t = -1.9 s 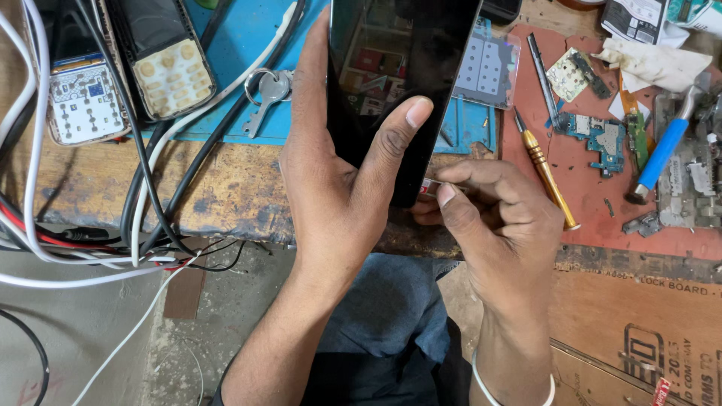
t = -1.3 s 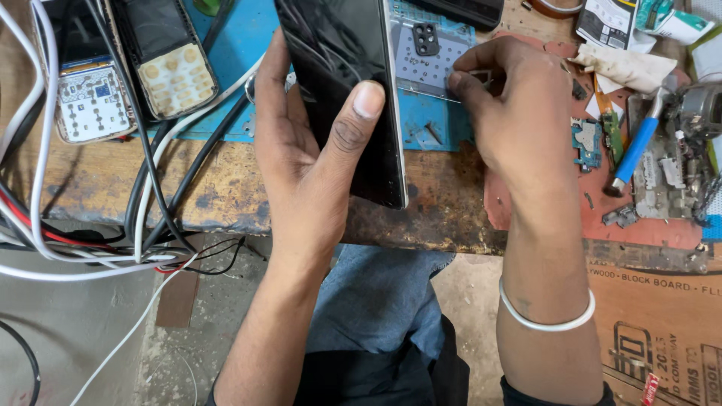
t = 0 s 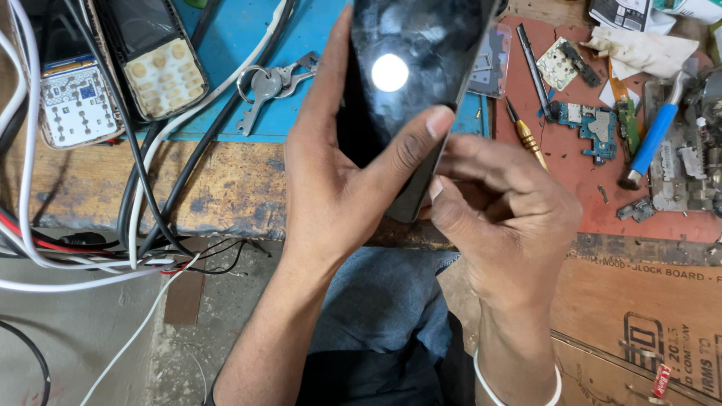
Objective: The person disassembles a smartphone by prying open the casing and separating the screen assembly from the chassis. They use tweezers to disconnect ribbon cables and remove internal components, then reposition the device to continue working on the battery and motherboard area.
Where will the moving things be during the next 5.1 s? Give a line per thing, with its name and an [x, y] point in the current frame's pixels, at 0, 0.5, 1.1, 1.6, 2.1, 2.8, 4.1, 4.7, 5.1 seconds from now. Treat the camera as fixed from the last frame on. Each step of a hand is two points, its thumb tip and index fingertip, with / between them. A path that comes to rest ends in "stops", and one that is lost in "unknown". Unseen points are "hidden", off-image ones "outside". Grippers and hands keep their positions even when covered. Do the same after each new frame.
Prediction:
smartphone (screen assembly with battery and motherboard): [406, 90] [481, 109] [483, 100] [490, 126] [429, 198] [431, 199] [375, 75] [384, 84] [407, 86]
left hand: [443, 128]/[359, 22] [468, 206]/[418, 51] [479, 196]/[425, 39] [471, 217]/[452, 62] [387, 263]/[453, 129] [384, 258]/[464, 136] [436, 85]/[368, 6] [450, 132]/outside [472, 142]/outside
right hand: [434, 178]/[460, 130] [543, 66]/[549, 20] [523, 154]/[603, 45] [605, 130]/[592, 102] [536, 219]/[513, 146] [529, 228]/[519, 134] [443, 217]/[468, 167] [446, 238]/[455, 179] [445, 219]/[452, 174]

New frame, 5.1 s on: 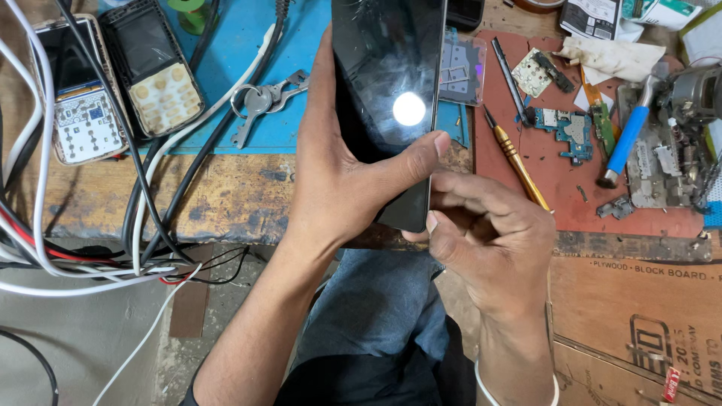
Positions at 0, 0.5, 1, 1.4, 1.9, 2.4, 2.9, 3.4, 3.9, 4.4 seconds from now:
smartphone (screen assembly with battery and motherboard): [387, 101] [407, 102] [421, 113] [439, 126] [438, 135] [407, 105] [377, 93] [337, 86] [310, 129] [305, 128]
silver phone midframe: hidden hidden hidden hidden hidden [437, 100] [409, 99] [398, 97] [459, 81] [435, 54]
left hand: [444, 148]/[360, 23] [453, 152]/[380, 24] [466, 160]/[402, 12] [460, 192]/[401, 27] [445, 204]/[420, 38] [450, 145]/[396, 19] [396, 114]/[370, 32] [301, 85]/[393, 45] [252, 121]/[337, 49] [239, 121]/[335, 47]
right hand: [428, 219]/[435, 179] [437, 199]/[437, 163] [444, 182]/[466, 123] [480, 139]/[528, 50] [521, 96]/[507, 76] [430, 213]/[440, 145] [444, 194]/[438, 155] [433, 195]/[444, 151] [488, 165]/[494, 132] [475, 115]/[485, 89]

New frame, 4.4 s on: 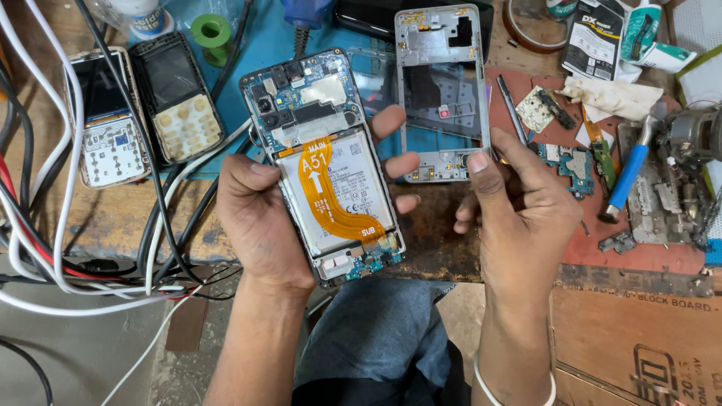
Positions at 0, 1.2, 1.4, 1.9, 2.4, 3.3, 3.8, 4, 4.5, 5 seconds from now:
smartphone (screen assembly with battery and motherboard): [324, 167] [330, 164] [326, 163] [317, 163] [317, 164] [319, 163] [319, 164] [319, 160] [295, 147] [253, 279]
silver phone midframe: [442, 95] [417, 105] [421, 112] stops
left hand: [266, 162]/[352, 95] [267, 162]/[369, 111] [264, 164]/[364, 110] [258, 167]/[348, 106] [257, 170]/[345, 107] [259, 164]/[341, 99] [237, 150]/[330, 105] [242, 138]/[330, 93] [220, 149]/[290, 82] [170, 282]/[237, 213]
right hand: [481, 155]/[489, 131] [460, 159]/[488, 139] [469, 174]/[491, 154] [453, 199]/[480, 171] [446, 204]/[470, 178] [581, 261]/[589, 250] [539, 241]/[547, 237] [526, 241]/[541, 235] [525, 247]/[542, 239] [524, 251]/[539, 248]

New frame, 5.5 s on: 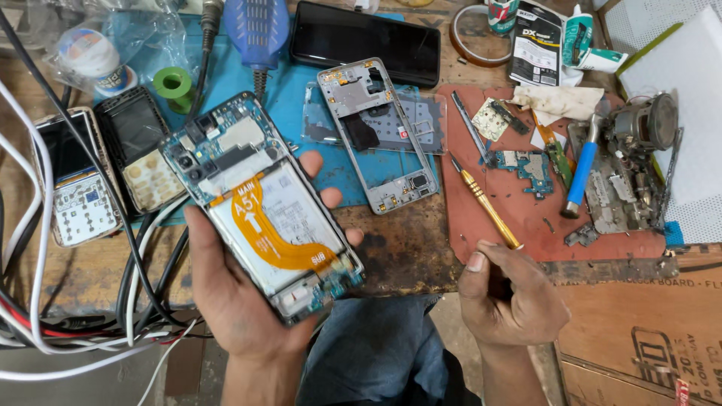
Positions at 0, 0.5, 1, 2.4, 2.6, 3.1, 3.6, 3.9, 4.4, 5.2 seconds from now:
smartphone (screen assembly with battery and motherboard): [262, 208] [261, 207] [264, 202] [272, 192] [277, 193] [302, 209] [296, 205] [296, 205] [294, 205] [308, 208]
metal tweezers: hidden hidden hidden [521, 277] [526, 318] [461, 321] [436, 330] [435, 328] [428, 322] [487, 317]
small piece of yellowish tape: hidden hidden hidden [343, 244] [347, 251] [374, 264] [372, 263] [386, 269] [388, 263] [413, 267]
left hand: [184, 216]/[255, 152] [186, 203]/[250, 147] [191, 191]/[254, 138] [194, 183]/[272, 130] [196, 187]/[280, 132] [326, 264]/[324, 160] [334, 262]/[323, 162] [337, 262]/[325, 164] [338, 257]/[321, 165] [351, 270]/[346, 184]
right hand: [486, 254]/[498, 245] [481, 259]/[492, 249] [657, 64]/[656, 66] [527, 290]/[546, 249] [468, 288]/[466, 267] [439, 326]/[454, 305] [424, 324]/[446, 313] [422, 324]/[442, 311] [415, 324]/[438, 307] [471, 312]/[472, 295]

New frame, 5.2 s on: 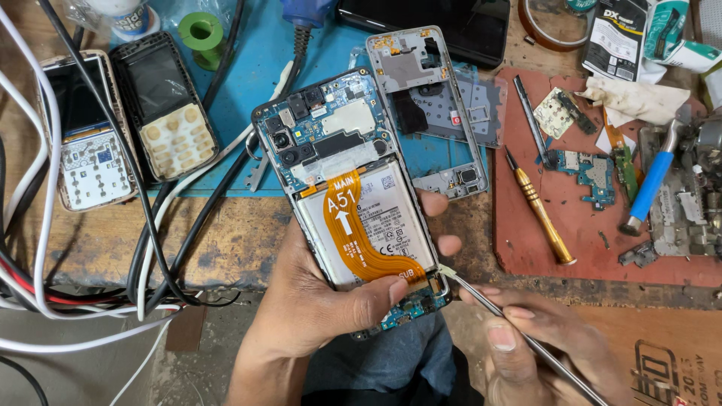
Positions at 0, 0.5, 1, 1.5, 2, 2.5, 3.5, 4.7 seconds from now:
smartphone (screen assembly with battery and motherboard): [351, 203] [338, 201] [335, 200] [332, 208] [331, 207] [342, 211] [348, 211] [349, 209]
metal tweezers: [528, 341] [538, 360] [519, 344] [524, 342] [529, 340] [554, 373] [486, 323] [534, 286]
small piece of yellowish tape: [447, 272] [464, 307] hidden hidden hidden hidden hidden hidden
left hand: [396, 285]/[398, 178] [308, 252]/[380, 160] [272, 224]/[338, 190] [274, 239]/[371, 178] [281, 235]/[377, 168] [338, 260]/[373, 176] [362, 280]/[365, 173] [364, 276]/[379, 178]
right hand: [510, 332]/[512, 313] [521, 354]/[528, 333] [483, 321]/[489, 318] [573, 305]/[559, 279] [503, 339]/[504, 326] [481, 310]/[587, 269] [441, 275]/[550, 208] [457, 266]/[554, 184]

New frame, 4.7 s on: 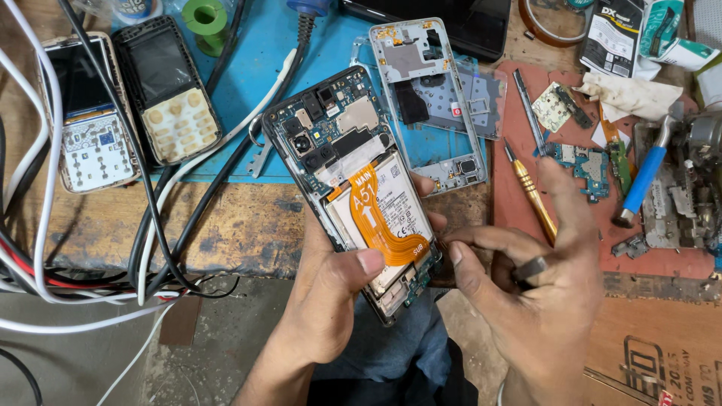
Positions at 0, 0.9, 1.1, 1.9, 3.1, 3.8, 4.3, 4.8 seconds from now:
smartphone (screen assembly with battery and motherboard): [354, 194] [420, 246] [402, 234] [451, 254] [415, 351] [414, 347] [419, 340] [415, 345]
metal tweezers: [530, 271] [550, 286] [532, 307] [603, 327] [473, 404] outside [457, 402] [438, 388]
left hand: [369, 258]/[383, 166] [386, 290]/[428, 215] [354, 245]/[439, 210] [490, 303]/[366, 156] outside/[369, 265] outside/[368, 290] outside/[366, 301] outside/[363, 283]
right hand: [457, 253]/[550, 174] [579, 311]/[558, 279] [517, 302]/[543, 283] [612, 342]/[606, 300] outside outside outside [448, 380]/[460, 393]

